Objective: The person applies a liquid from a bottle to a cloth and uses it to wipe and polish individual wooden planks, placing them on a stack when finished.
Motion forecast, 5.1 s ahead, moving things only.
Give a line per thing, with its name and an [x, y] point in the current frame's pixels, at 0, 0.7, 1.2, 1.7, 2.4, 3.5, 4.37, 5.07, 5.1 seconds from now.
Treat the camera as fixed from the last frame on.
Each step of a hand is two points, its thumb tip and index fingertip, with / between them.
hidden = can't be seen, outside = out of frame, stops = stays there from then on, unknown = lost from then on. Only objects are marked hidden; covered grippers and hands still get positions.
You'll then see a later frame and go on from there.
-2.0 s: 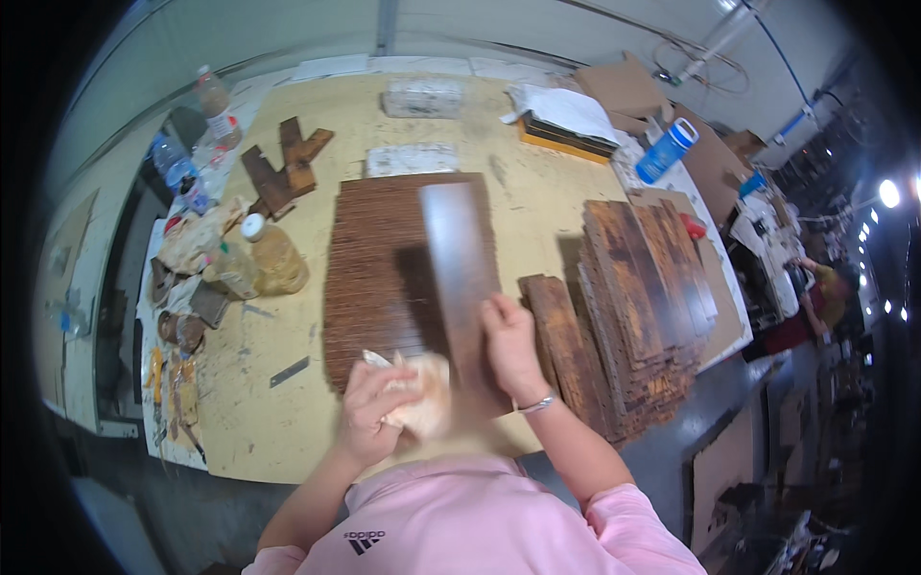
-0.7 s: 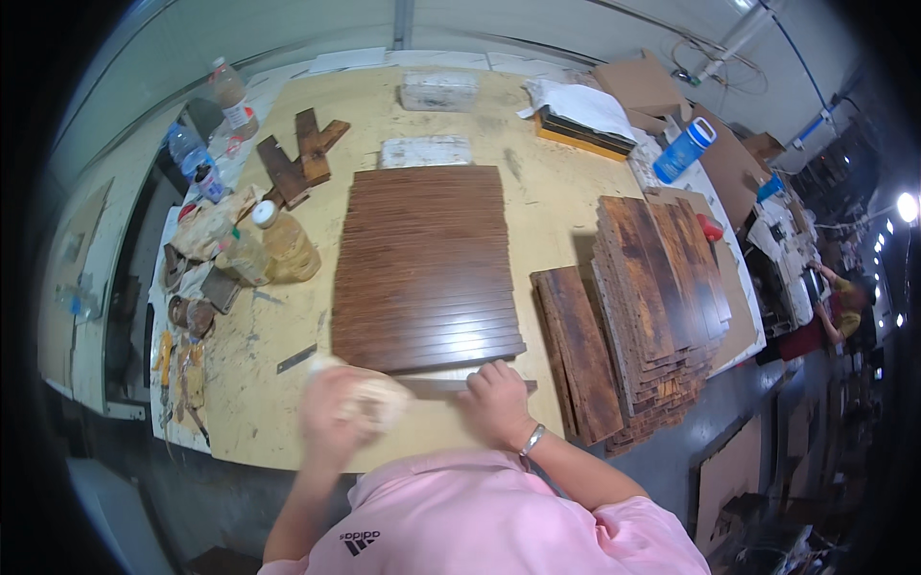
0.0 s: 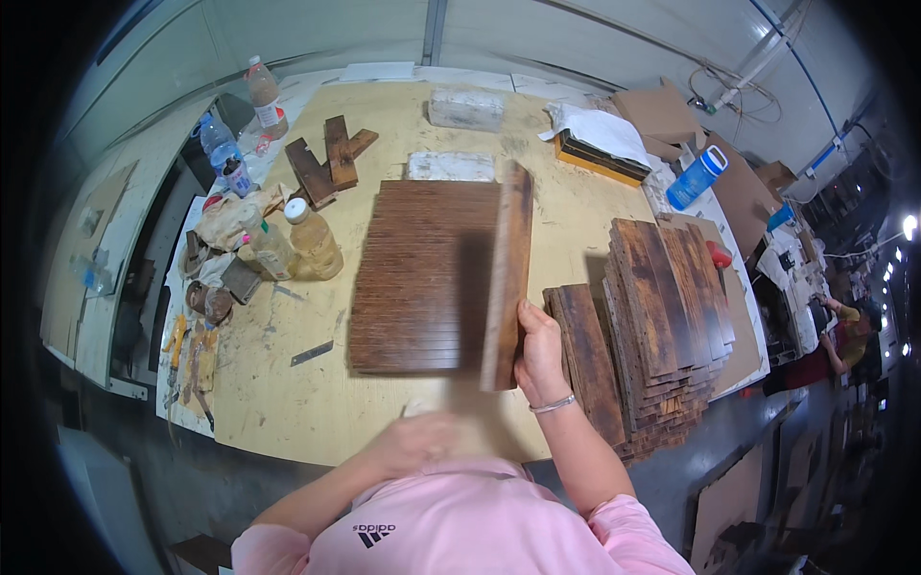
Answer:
stained cream cloth: [423, 413] [372, 273] [310, 296] [318, 305] stops
brown wooden plank: [508, 276] [432, 341] [416, 335] [382, 354] [406, 338] [441, 363] [447, 386] stops
flat metal scraper blade: [312, 352] [312, 352] [312, 352] hidden hidden [335, 382] [420, 297] [462, 437] [459, 424]
left hand: [427, 424]/[445, 410] [374, 291]/[368, 253] [305, 294]/[297, 265] [381, 368]/[381, 360] [286, 371]/[284, 362] [327, 397]/[322, 392] [409, 305]/[413, 300] [438, 440]/[451, 430] [436, 433]/[449, 424]
right hand: [519, 298]/[504, 303] [462, 352]/[421, 368] [458, 354]/[416, 365] [408, 381]/[392, 372] [425, 351]/[410, 356] [466, 401]/[444, 393] [474, 422]/[453, 431] [474, 412]/[450, 417] [473, 413]/[449, 418]

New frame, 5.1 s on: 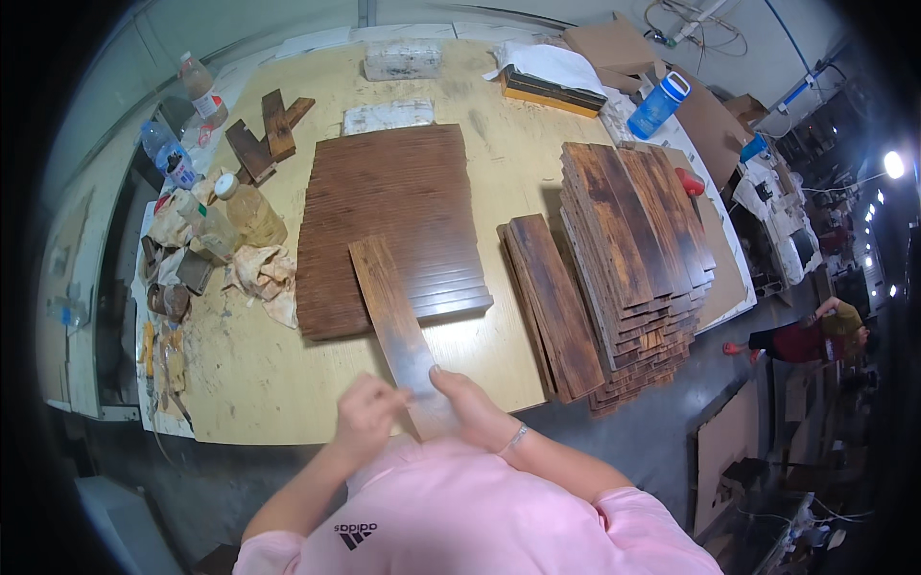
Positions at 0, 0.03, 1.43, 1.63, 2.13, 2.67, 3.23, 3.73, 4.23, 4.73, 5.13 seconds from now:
stained cream cloth: [265, 277] [265, 277] [265, 277] [265, 277] [265, 277] [265, 277] [265, 277] [265, 277] [263, 270] [343, 227] [388, 315]
brown wooden plank: [400, 333] [399, 336] [421, 270] [399, 271] [342, 247] [356, 261] [356, 314] [376, 327] [370, 309] [397, 276] [438, 226]
flat metal scraper blade: [419, 397] [414, 383] [285, 384] stops
yellow wax stick: [173, 359] [173, 359] [172, 359] [167, 354] [291, 308] [271, 264] [209, 249] [169, 358] stops
left hand: [398, 403]/[409, 391] [395, 396]/[406, 384] [176, 372]/[166, 366] [181, 367]/[167, 361] [328, 339]/[315, 308] [308, 287]/[294, 266] [244, 271]/[229, 253] [185, 382]/[172, 377] [282, 298]/[274, 280] [329, 274]/[321, 225] [395, 364]/[412, 347]
right hand: [434, 368]/[410, 376] [432, 369]/[408, 377] [434, 344]/[430, 323] [423, 337]/[418, 324] [376, 288]/[367, 293] [390, 301]/[382, 307] [409, 351]/[406, 357] [430, 360]/[429, 367] [425, 350]/[419, 354] [431, 314]/[418, 321] [459, 275]/[447, 287]

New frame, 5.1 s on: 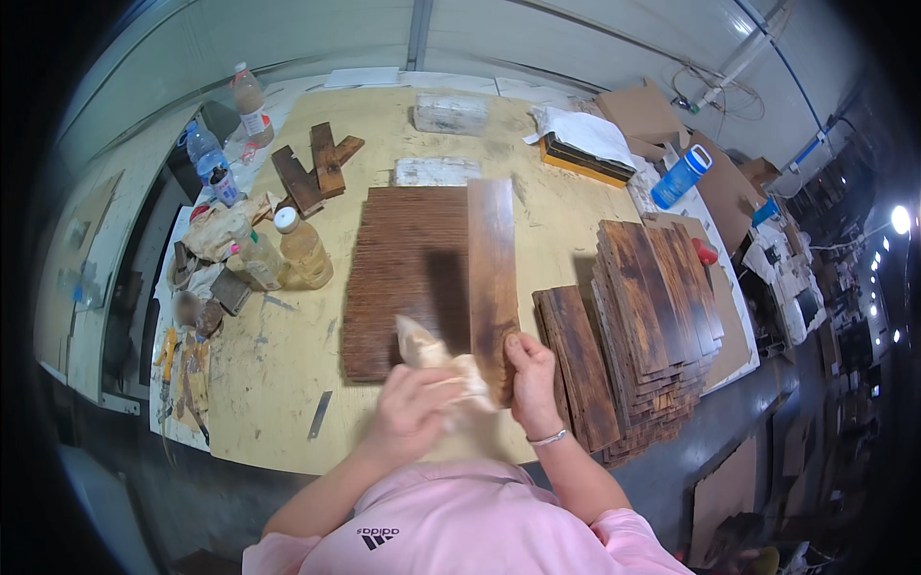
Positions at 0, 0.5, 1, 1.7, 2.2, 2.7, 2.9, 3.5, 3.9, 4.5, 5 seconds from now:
stained cream cloth: [443, 368] [331, 311] [315, 319] [315, 319] [315, 319] [315, 319] [315, 319] [315, 319] [313, 315] [470, 389] [344, 251]
brown wooden plank: [492, 290] [465, 303] [471, 310] [417, 314] [435, 306] [419, 324] [423, 337] [436, 338] [445, 341] [472, 288] [459, 345]
yellow wax stick: [196, 374] [196, 374] [188, 374] [361, 331] [397, 363] [358, 343] [321, 356] [195, 370] stops
left hand: [443, 412]/[464, 398] [357, 352]/[352, 328] [204, 392]/[197, 387] [377, 358]/[367, 323] [400, 396]/[394, 363] [359, 368]/[353, 341] [314, 375]/[302, 350] [288, 371]/[277, 345] [325, 334]/[323, 315] [461, 413]/[465, 381] [338, 255]/[343, 244]
right hand: [507, 337]/[495, 347] [476, 361]/[466, 359] [468, 368]/[470, 337] [445, 366]/[435, 342] [459, 361]/[449, 337] [451, 377]/[438, 357] [458, 382]/[446, 365] [458, 363]/[454, 369] [469, 365]/[462, 368] [483, 330]/[475, 337] [488, 370]/[484, 382]

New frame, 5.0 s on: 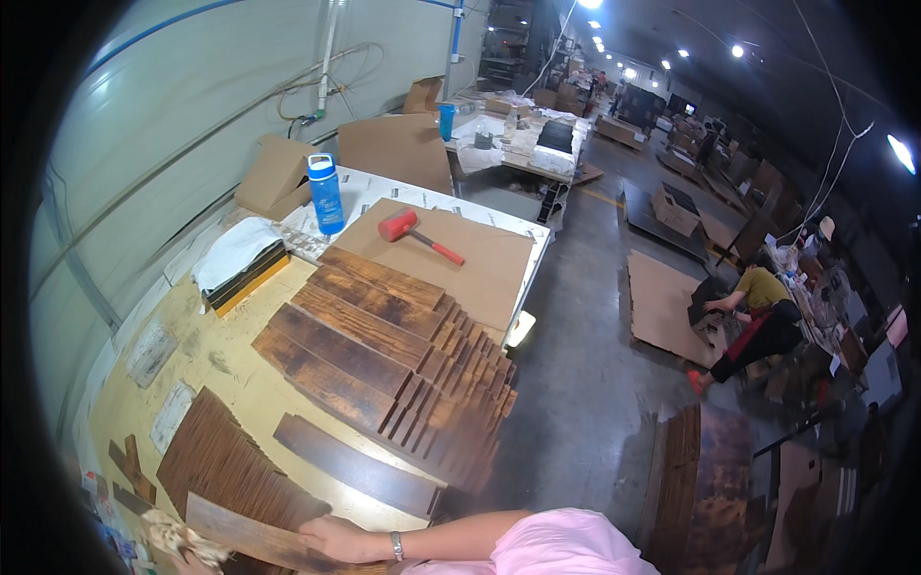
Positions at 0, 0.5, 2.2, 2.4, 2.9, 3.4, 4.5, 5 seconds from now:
stained cream cloth: [180, 539] [209, 539] outside outside outside outside outside outside
brown wooden plank: [266, 540] [256, 555] [212, 516] [200, 535] outside [336, 495] [341, 475] [341, 475]
left hand: [184, 542]/[180, 532] [231, 549]/[211, 543] [242, 569]/[227, 564] outside outside outside outside outside
right hand: [298, 536]/[312, 541] [299, 560]/[311, 561] [279, 542]/[281, 540] [272, 562]/[279, 566] outside [375, 497]/[369, 487] [318, 551]/[306, 542] [321, 552]/[307, 543]

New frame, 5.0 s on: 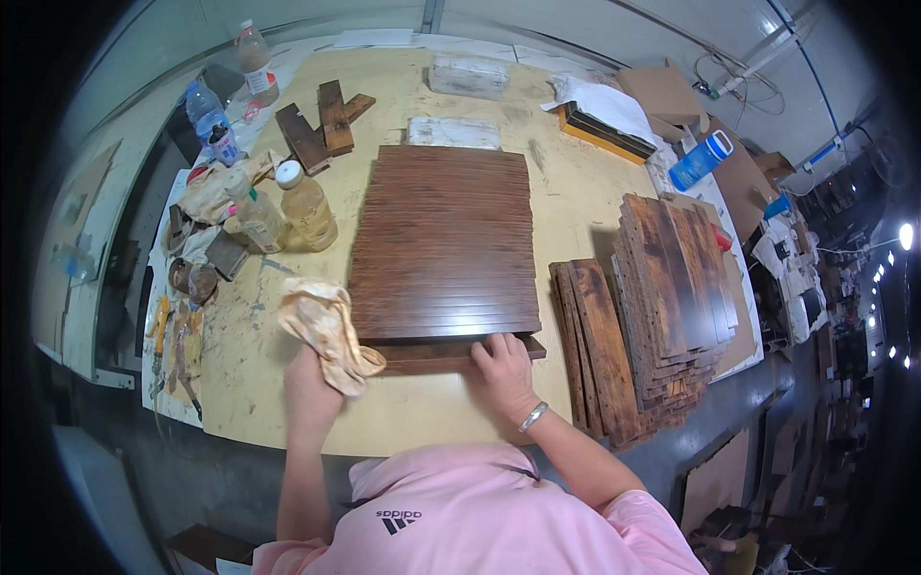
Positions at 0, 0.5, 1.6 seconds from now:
stained cream cloth: [328, 331] [270, 281] [318, 302]
brown wooden plank: [449, 355] [416, 365] [450, 280]
left hand: [359, 368]/[339, 342] [284, 293]/[283, 267] [432, 378]/[421, 354]
right hand: [474, 365]/[478, 350] [462, 381]/[465, 388] [470, 307]/[468, 313]

